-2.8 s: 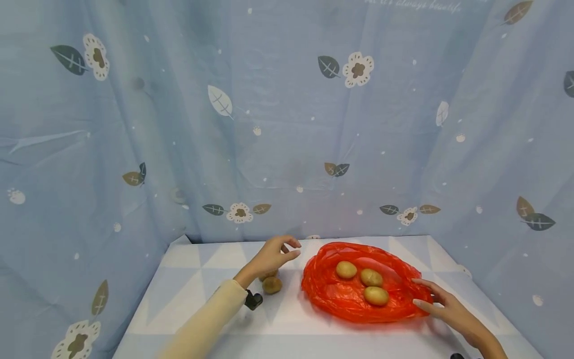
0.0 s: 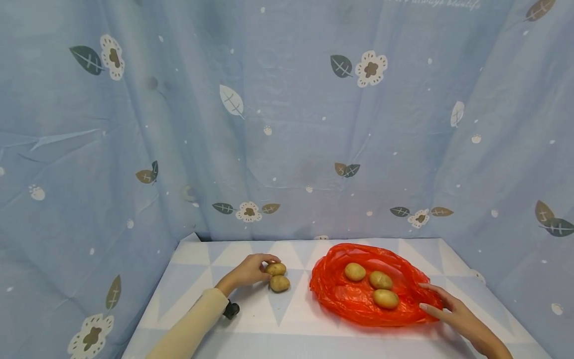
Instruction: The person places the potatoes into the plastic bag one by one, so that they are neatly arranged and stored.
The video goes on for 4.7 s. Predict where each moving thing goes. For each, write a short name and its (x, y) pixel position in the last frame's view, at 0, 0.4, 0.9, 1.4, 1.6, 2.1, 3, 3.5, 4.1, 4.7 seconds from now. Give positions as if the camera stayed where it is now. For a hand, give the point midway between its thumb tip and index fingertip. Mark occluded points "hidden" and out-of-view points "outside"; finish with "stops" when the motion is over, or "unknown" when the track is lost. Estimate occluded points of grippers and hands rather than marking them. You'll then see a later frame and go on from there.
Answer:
yellow-brown potato: (276, 269) (277, 269) (277, 270) (272, 264) (271, 263) (273, 260) (284, 262) (292, 264) (300, 265) (319, 268)
left hand: (273, 271) (276, 271) (276, 273) (272, 267) (271, 266) (273, 263) (286, 264) (293, 267) (302, 269) (320, 272)

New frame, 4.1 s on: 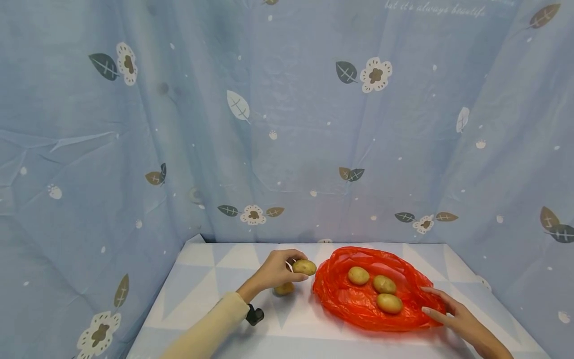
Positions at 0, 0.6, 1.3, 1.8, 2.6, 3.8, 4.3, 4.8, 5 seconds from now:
yellow-brown potato: (304, 267) (322, 271) (342, 276) (355, 279) (361, 283) (364, 291) (364, 296) stops
left hand: (305, 271) (323, 274) (345, 280) (357, 283) (363, 285) (364, 291) (366, 283) (338, 275) (322, 276)

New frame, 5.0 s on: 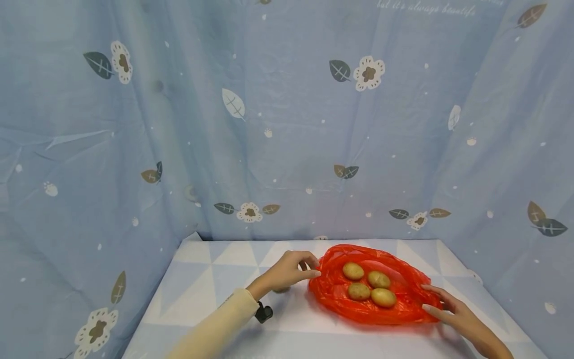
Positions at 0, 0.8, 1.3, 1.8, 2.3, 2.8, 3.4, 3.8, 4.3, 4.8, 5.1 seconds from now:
yellow-brown potato: (281, 289) (281, 289) (281, 289) (281, 289) (281, 289) (281, 289) (280, 282) (280, 283) (279, 283) (281, 277) (282, 276)
left hand: (317, 272) (269, 270) (262, 280) (261, 285) (269, 283) (274, 283) (276, 283) (279, 285) (279, 285) (280, 281) (283, 279)

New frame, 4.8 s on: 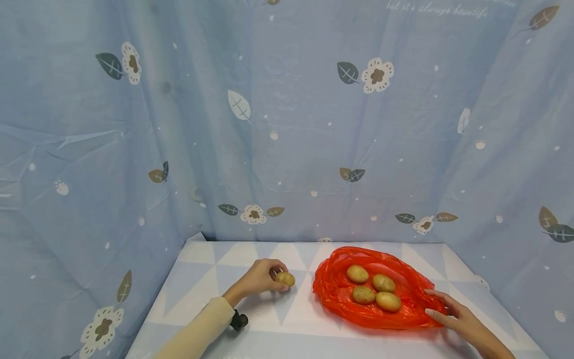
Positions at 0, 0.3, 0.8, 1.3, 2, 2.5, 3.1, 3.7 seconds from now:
yellow-brown potato: (285, 279) (287, 278) (296, 277) (304, 277) (322, 276) (339, 280) (359, 289) (364, 298)
left hand: (285, 282) (288, 281) (295, 281) (304, 281) (323, 280) (341, 284) (362, 294) (366, 304)

